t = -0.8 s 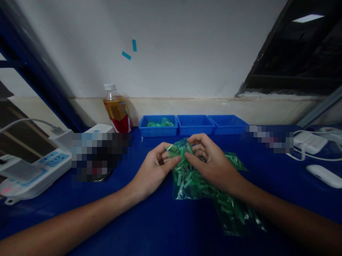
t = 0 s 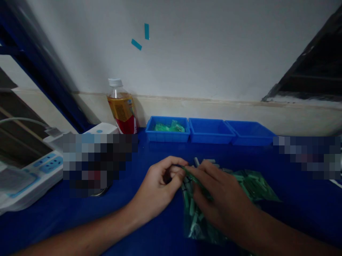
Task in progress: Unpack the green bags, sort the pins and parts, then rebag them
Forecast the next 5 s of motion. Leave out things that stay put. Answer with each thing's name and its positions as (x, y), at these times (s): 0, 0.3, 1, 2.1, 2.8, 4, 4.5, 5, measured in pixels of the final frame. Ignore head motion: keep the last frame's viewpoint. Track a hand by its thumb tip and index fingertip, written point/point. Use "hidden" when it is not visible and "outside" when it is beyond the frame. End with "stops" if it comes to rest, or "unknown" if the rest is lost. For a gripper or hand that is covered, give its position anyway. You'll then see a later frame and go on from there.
small green plastic bag: (189, 174) (188, 172) (190, 168) (200, 142) (173, 126) hidden hidden hidden
grey cylindrical pin: hidden hidden hidden hidden (184, 178) (223, 128) stops
left hand: (189, 172)/(189, 167) (186, 165)/(187, 167) (187, 165)/(187, 158) (186, 179)/(193, 165) (172, 182)/(180, 177) unknown
right hand: (197, 183)/(184, 175) (199, 184)/(183, 171) (201, 179)/(187, 166) (205, 144)/(213, 158) (191, 181)/(184, 172) (229, 129)/(223, 129) (229, 129)/(222, 129) (223, 129)/(218, 126)

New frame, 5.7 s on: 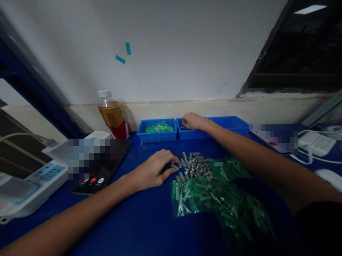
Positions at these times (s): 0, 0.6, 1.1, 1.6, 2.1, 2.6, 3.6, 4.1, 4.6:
grey cylindrical pin: (175, 167) (183, 164) (182, 160) (183, 163) (186, 156) (188, 127) stops
grey cylindrical pin: hidden hidden hidden hidden hidden (176, 162) (177, 158) (182, 158) (182, 157)
left hand: (176, 170)/(180, 166) (179, 161)/(178, 164) (180, 164)/(181, 163) (182, 167)/(184, 161) (180, 162)/(183, 161) (179, 166)/(180, 160) (177, 159)/(178, 158) stops
right hand: (187, 125)/(185, 127) (186, 169)/(185, 165) (187, 165)/(188, 165) (188, 164)/(189, 169) (191, 156)/(190, 156) (189, 127)/(192, 126) (193, 125)/(192, 127) (185, 161)/(183, 159) (183, 161)/(183, 158)

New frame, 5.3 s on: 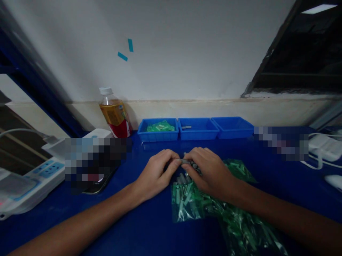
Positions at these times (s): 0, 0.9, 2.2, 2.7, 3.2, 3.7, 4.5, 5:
grey cylindrical pin: (183, 161) (183, 160) (182, 160) (183, 160) (186, 159) (188, 147) (185, 125) (184, 124)
left hand: (180, 161)/(181, 163) (181, 169)/(184, 161) (180, 164)/(181, 165) (179, 164)/(180, 165) (179, 165)/(183, 162) (181, 165)/(184, 164) (180, 169)/(185, 169) (181, 166)/(182, 166)
right hand: (185, 165)/(186, 165) (189, 164)/(188, 168) (186, 166)/(186, 165) (185, 168)/(185, 164) (187, 166)/(186, 166) (193, 150)/(191, 150) (188, 128)/(186, 129) (185, 123)/(188, 124)

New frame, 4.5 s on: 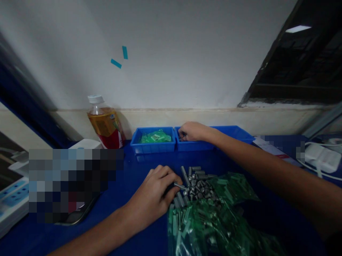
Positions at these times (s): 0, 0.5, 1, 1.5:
right hand: (185, 138)/(183, 139) (182, 133)/(185, 133) (191, 187)/(188, 179) (191, 195)/(189, 194)

